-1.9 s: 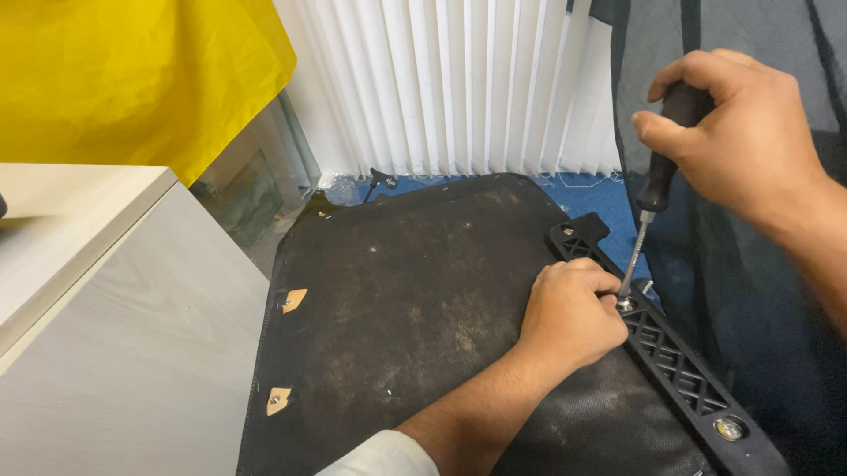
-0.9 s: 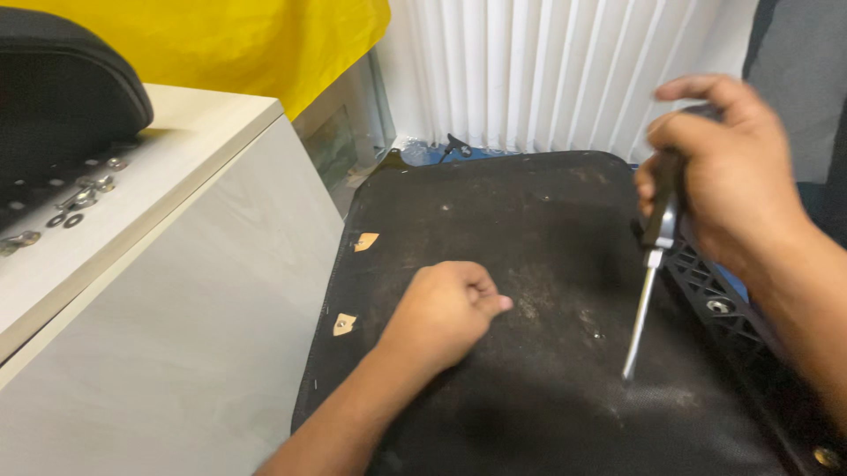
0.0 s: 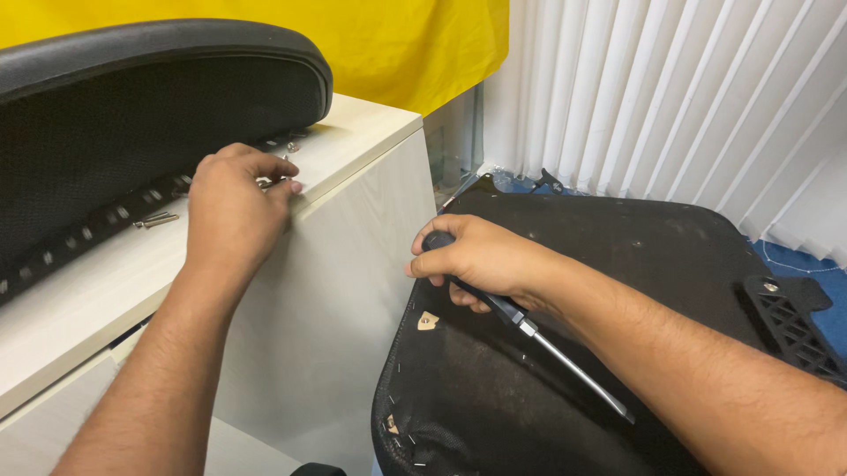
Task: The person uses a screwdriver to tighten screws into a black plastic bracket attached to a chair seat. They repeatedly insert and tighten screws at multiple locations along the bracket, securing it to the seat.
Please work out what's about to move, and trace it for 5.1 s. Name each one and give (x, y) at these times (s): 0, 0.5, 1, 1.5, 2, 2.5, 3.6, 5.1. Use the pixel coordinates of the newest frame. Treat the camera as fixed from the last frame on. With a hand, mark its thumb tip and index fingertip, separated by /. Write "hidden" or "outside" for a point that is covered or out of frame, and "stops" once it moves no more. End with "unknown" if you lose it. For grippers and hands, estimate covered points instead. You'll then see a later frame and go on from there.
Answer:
black-handled screwdriver: (519, 319) (524, 320) (526, 322) (529, 325) (545, 340) (653, 341) outside outside
silver screw: hidden hidden hidden hidden hidden (538, 259) (798, 359) (807, 368)
left hand: (298, 186)/(294, 172) (253, 194)/(247, 173) (203, 201)/(194, 188) (207, 200)/(194, 198) (315, 224)/(310, 227) (526, 250)/(530, 263) (800, 356)/(803, 341) (804, 373)/(794, 369)
right hand: (408, 271)/(416, 259) (413, 268)/(419, 264) (412, 270)/(420, 268) (416, 272)/(422, 270) (451, 264)/(444, 259) (536, 260)/(536, 262) outside outside

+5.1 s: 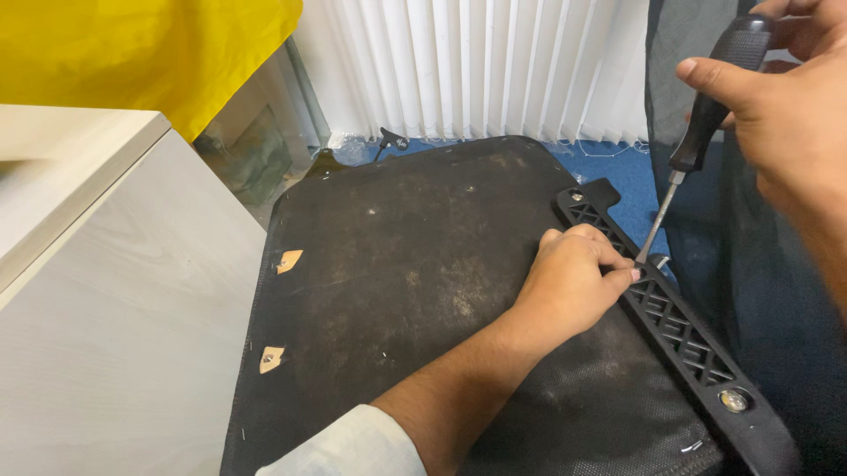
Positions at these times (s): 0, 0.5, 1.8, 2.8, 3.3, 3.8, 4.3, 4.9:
black-handled screwdriver: (688, 152) (681, 155) (674, 165) (679, 163) (694, 155) (697, 158) stops
left hand: (634, 274)/(629, 271) (624, 278)/(629, 267) (636, 279)/(623, 281) (634, 276)/(626, 262) (642, 274)/(625, 273) (643, 275)/(635, 268) (641, 275)/(613, 266) (637, 276)/(623, 271)
right hand: (699, 62)/(752, 34) (689, 75)/(755, 28) (683, 67)/(671, 25) (739, 81)/(728, 42) (761, 76)/(753, 44) (760, 85)/(753, 53) (781, 57)/(787, 60) (793, 54)/(800, 70)

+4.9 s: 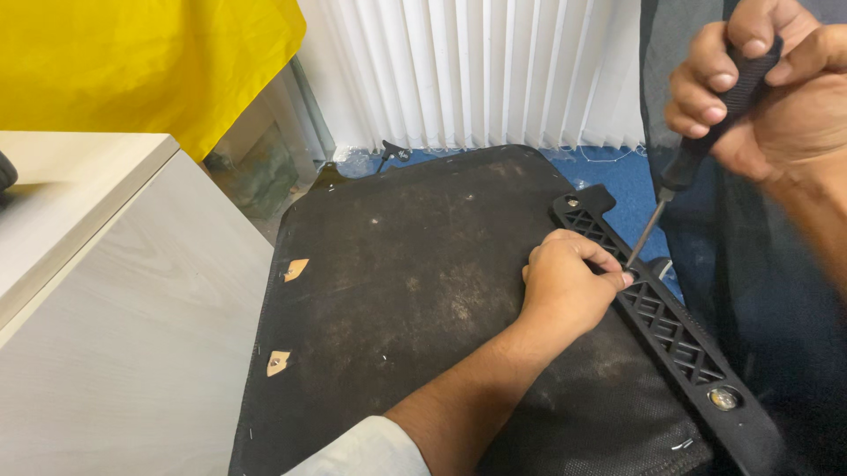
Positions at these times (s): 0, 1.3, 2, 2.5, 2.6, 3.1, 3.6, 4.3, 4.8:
black-handled screwdriver: (683, 167) (674, 164) (668, 179) (666, 178) (668, 178) (676, 175) (672, 176) (659, 170) (646, 172)
left hand: (629, 278)/(616, 273) (623, 277)/(623, 269) (638, 289)/(617, 280) (637, 289)/(607, 284) (638, 284)/(613, 282) (637, 284)/(611, 275) (638, 294)/(613, 292) (639, 283)/(622, 281) (637, 285)/(620, 285)
right hand: (762, 66)/(770, 80) (736, 69)/(741, 79) (656, 119)/(664, 100) (668, 110)/(686, 105) (686, 104)/(709, 101) (689, 95)/(721, 85) (689, 88)/(725, 97) (649, 89)/(650, 65) (643, 76)/(645, 77)

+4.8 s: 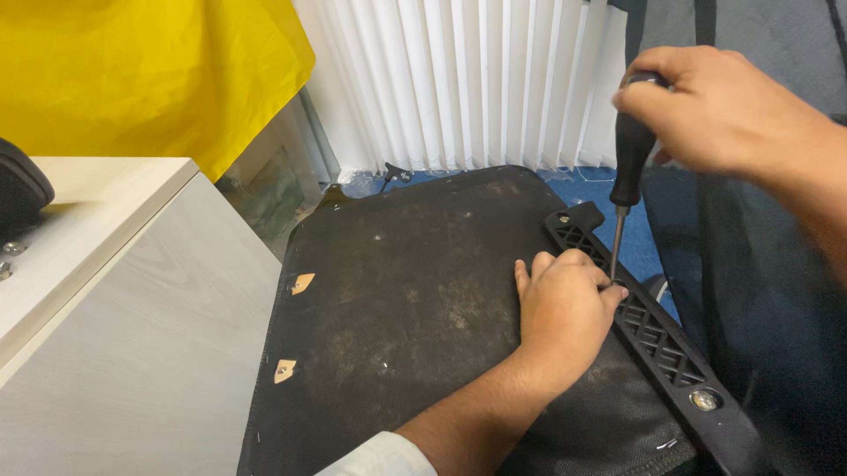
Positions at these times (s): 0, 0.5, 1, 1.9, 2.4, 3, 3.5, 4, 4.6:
black-handled screwdriver: (626, 185) (632, 181) (635, 180) (621, 189) (645, 182) (640, 184) (626, 199) (605, 193) (622, 196)
left hand: (624, 292)/(609, 293) (625, 294)/(610, 297) (624, 293)/(615, 299) (624, 295)/(616, 301) (628, 298)/(622, 304) (626, 298)/(617, 297) (621, 293)/(609, 287) (619, 293)/(612, 292) (623, 294)/(612, 300)
right hand: (617, 98)/(622, 98) (623, 85)/(639, 95) (642, 92)/(635, 76) (591, 111)/(620, 94) (638, 98)/(664, 94) (627, 101)/(638, 91) (604, 147)/(618, 112) (578, 135)/(597, 113) (589, 123)/(610, 115)

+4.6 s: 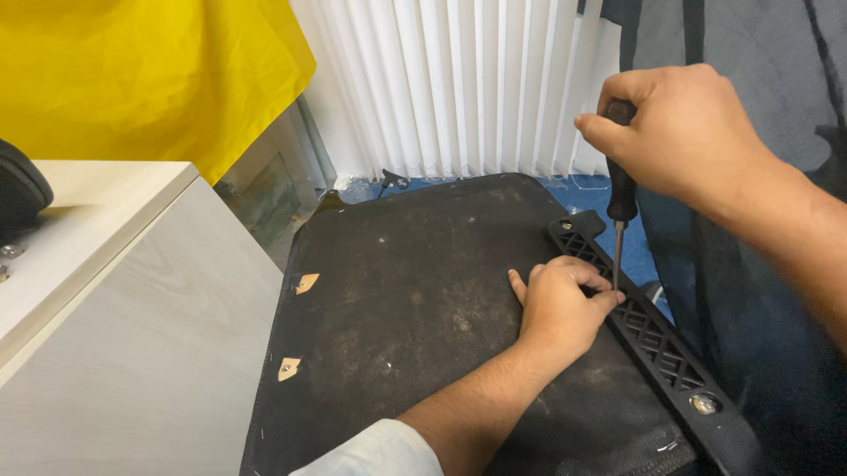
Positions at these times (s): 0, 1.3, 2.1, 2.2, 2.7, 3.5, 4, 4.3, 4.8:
left hand: (622, 294)/(611, 301) (620, 295)/(612, 301) (624, 300)/(610, 303) (624, 299)/(611, 302) (624, 299)/(609, 304) (623, 298)/(610, 300) (623, 298)/(612, 297) (603, 291)/(608, 284) (623, 271)/(625, 266)
right hand: (590, 127)/(611, 119) (610, 117)/(594, 81) (594, 130)/(607, 121) (586, 120)/(609, 117) (614, 120)/(651, 107) (620, 124)/(601, 94) (590, 135)/(598, 130) (621, 138)/(647, 125) (631, 122)/(603, 97)

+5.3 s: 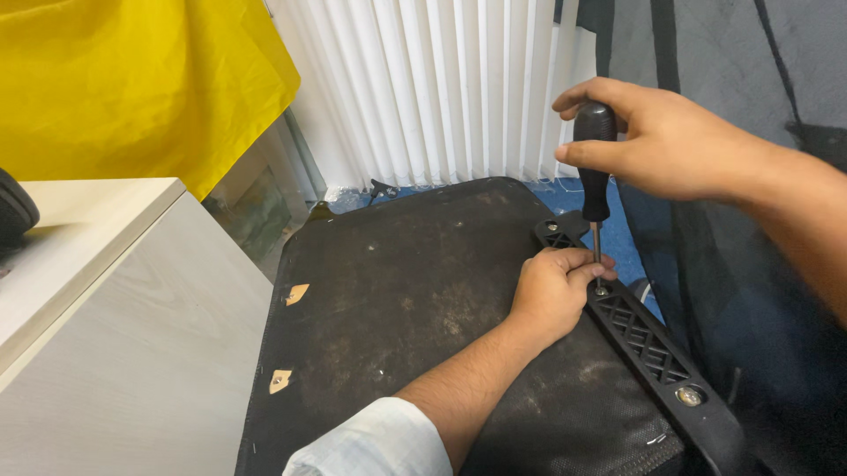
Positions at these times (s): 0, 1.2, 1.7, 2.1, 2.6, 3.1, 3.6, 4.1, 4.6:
black-handled screwdriver: (596, 198) (600, 195) (618, 205) (587, 196) (598, 194) (599, 204) (594, 204) (585, 201) (596, 209)
right hand: (562, 148)/(562, 112) (568, 115)/(576, 130) (604, 108)/(607, 108) (555, 117)/(563, 144) (579, 99)/(577, 132) (576, 100)/(588, 142) (567, 91)/(570, 149) (564, 95)/(556, 139) (579, 108)/(585, 150)

